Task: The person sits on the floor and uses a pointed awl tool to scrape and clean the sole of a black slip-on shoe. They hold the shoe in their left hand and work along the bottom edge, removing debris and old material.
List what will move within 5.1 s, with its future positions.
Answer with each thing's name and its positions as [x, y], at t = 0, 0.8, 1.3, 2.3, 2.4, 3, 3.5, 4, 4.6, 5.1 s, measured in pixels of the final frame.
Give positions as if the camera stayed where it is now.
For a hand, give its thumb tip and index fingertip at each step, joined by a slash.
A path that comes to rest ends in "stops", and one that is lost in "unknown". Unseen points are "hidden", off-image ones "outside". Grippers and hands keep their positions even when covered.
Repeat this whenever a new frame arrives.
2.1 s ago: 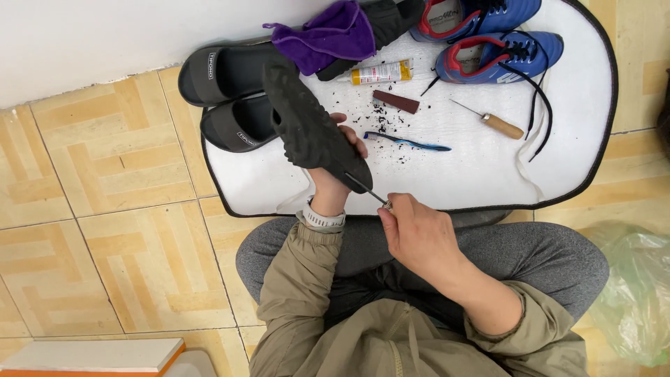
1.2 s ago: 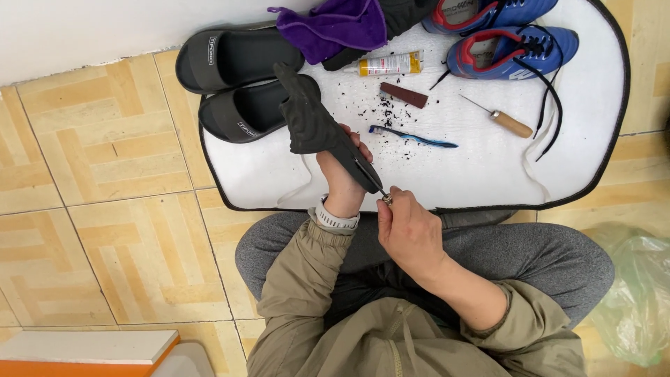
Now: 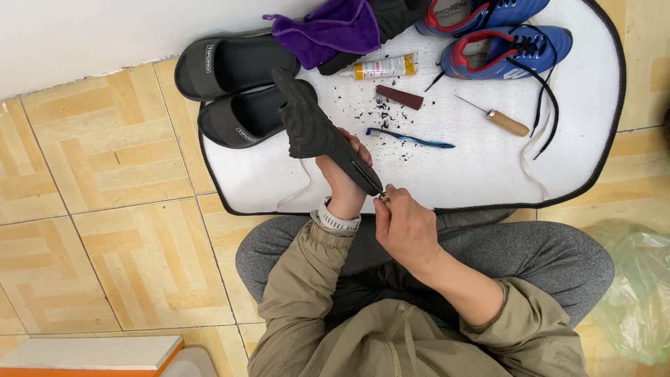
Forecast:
right hand: [374, 200]/[388, 187] [379, 201]/[386, 193] [377, 197]/[388, 189] [378, 200]/[379, 199] [373, 193]/[384, 187] [381, 207]/[393, 201] [373, 194]/[385, 188] stops

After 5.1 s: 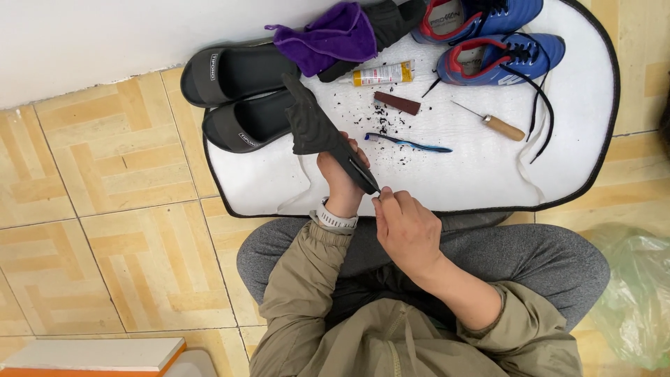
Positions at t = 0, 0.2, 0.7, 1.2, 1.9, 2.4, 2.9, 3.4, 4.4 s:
right hand: [374, 197]/[385, 191] [374, 202]/[383, 197] [374, 193]/[384, 190] [372, 192]/[382, 183] [383, 193]/[379, 192] [384, 187]/[382, 188] [385, 189]/[382, 188] [372, 199]/[386, 195] [376, 205]/[389, 201]

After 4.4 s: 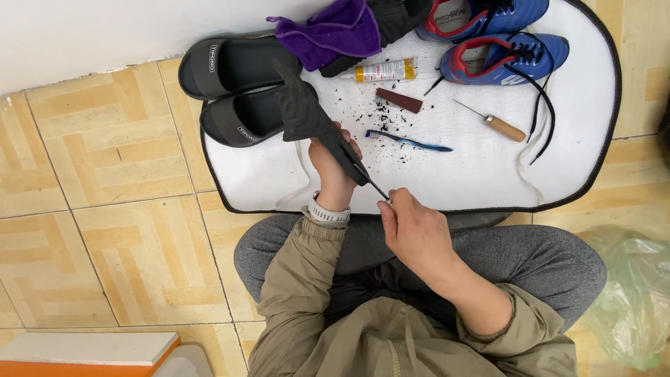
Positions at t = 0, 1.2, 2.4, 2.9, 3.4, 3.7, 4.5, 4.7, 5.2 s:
black textured slip-on shoe: [316, 121] [337, 130] [330, 127] [326, 109] [362, 110] [360, 116] [362, 118] [338, 117] [332, 120]
wooden-handled scraping awl with thick shaft: [389, 201] [388, 198] [382, 193] [394, 196] [395, 161] [418, 151] [441, 117] [419, 159] [395, 193]
left hand: [309, 127]/[337, 128] [328, 141]/[357, 141] [319, 133]/[344, 140] [298, 105]/[328, 113] [318, 117]/[349, 127] [320, 119]/[351, 127] [330, 118]/[362, 126] [327, 119]/[358, 127] [323, 127]/[353, 129]
right hand: [379, 202]/[392, 198] [381, 198]/[397, 195] [375, 193]/[388, 192] [392, 197]/[397, 197] [363, 182]/[387, 160] [403, 158]/[417, 148] [420, 127]/[433, 122] [423, 162]/[417, 154] [391, 197]/[397, 184]

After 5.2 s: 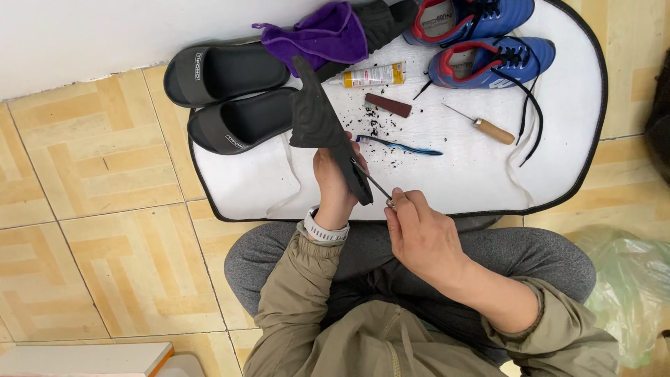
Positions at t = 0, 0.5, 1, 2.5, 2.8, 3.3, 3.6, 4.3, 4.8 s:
wooden-handled scraping awl with thick shaft: [390, 202] [387, 204] [386, 201] [380, 199] [380, 196] [378, 195] [385, 197] [386, 205] [378, 196]
right hand: [386, 207]/[392, 193] [382, 208]/[389, 196] [381, 204]/[388, 192] [374, 200]/[386, 190] [372, 196]/[381, 190] [371, 195]/[380, 187] [381, 202]/[383, 197] [380, 206]/[391, 197] [371, 198]/[380, 194]

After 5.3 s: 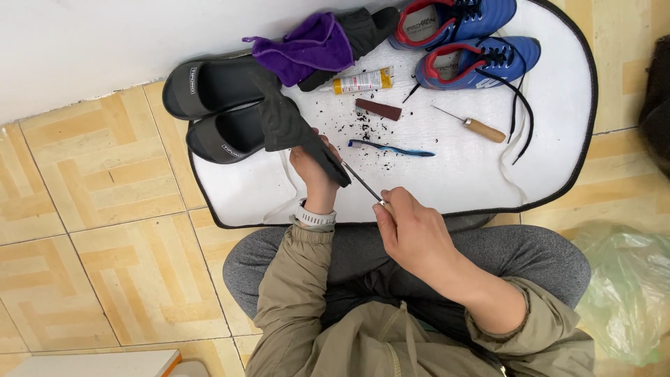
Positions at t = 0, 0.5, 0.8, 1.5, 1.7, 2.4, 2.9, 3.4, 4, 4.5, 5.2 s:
black textured slip-on shoe: [296, 129] [306, 134] [316, 135] [308, 134] [308, 133] [304, 137] [305, 136] [309, 135] [315, 133] [305, 132] [315, 132]
wooden-handled scraping awl with thick shaft: [382, 202] [370, 196] [370, 187] [366, 186] [369, 191] [378, 194] [378, 191] [376, 187] [377, 183] [378, 188] [377, 182]
right hand: [377, 207]/[386, 197] [365, 197]/[374, 189] [365, 189]/[375, 180] [360, 187]/[370, 179] [364, 192]/[374, 184] [372, 193]/[382, 189] [375, 187]/[382, 187] [373, 185]/[381, 184] [376, 178]/[382, 182] [375, 187]/[382, 185] [372, 182]/[381, 179]

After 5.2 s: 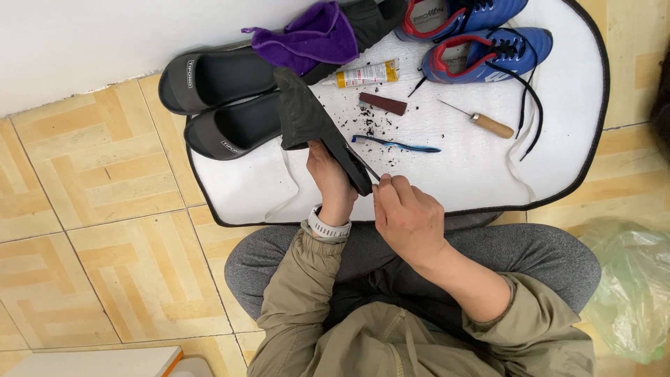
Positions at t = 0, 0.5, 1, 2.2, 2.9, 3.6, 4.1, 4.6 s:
black textured slip-on shoe: [316, 129] [300, 128] [292, 129] [313, 129] [316, 133] [310, 132] [334, 135] [311, 133]
wooden-handled scraping awl with thick shaft: [380, 181] [378, 203] [376, 203] [371, 185] [374, 203] [377, 212] [386, 200] [378, 214]
left hand: [305, 134]/[327, 140] [292, 139]/[320, 133] [287, 140]/[312, 132] [304, 138]/[328, 138] [306, 139]/[333, 133] [311, 136]/[334, 132] [337, 140]/[358, 139] [315, 139]/[334, 133]
right hand: [375, 182]/[385, 179] [372, 204]/[381, 201] [370, 203]/[379, 199] [368, 185]/[376, 180] [369, 207]/[372, 204] [376, 216]/[374, 213] [379, 202]/[379, 202] [374, 220]/[379, 214]

